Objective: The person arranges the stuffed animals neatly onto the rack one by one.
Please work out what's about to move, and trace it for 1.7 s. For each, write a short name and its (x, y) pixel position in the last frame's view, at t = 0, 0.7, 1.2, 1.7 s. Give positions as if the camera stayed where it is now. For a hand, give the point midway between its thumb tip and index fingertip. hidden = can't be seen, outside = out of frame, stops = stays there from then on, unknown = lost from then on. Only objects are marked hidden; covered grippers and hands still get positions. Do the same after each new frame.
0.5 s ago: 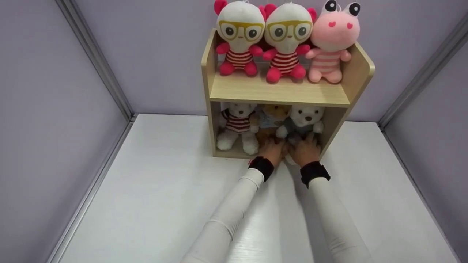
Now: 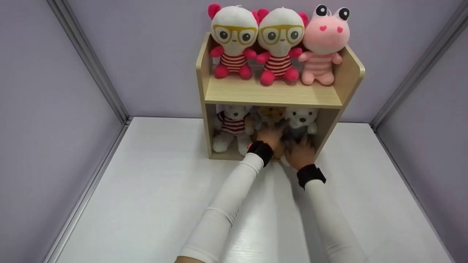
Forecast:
left hand: (284, 126) (276, 119) (271, 123) (259, 114)

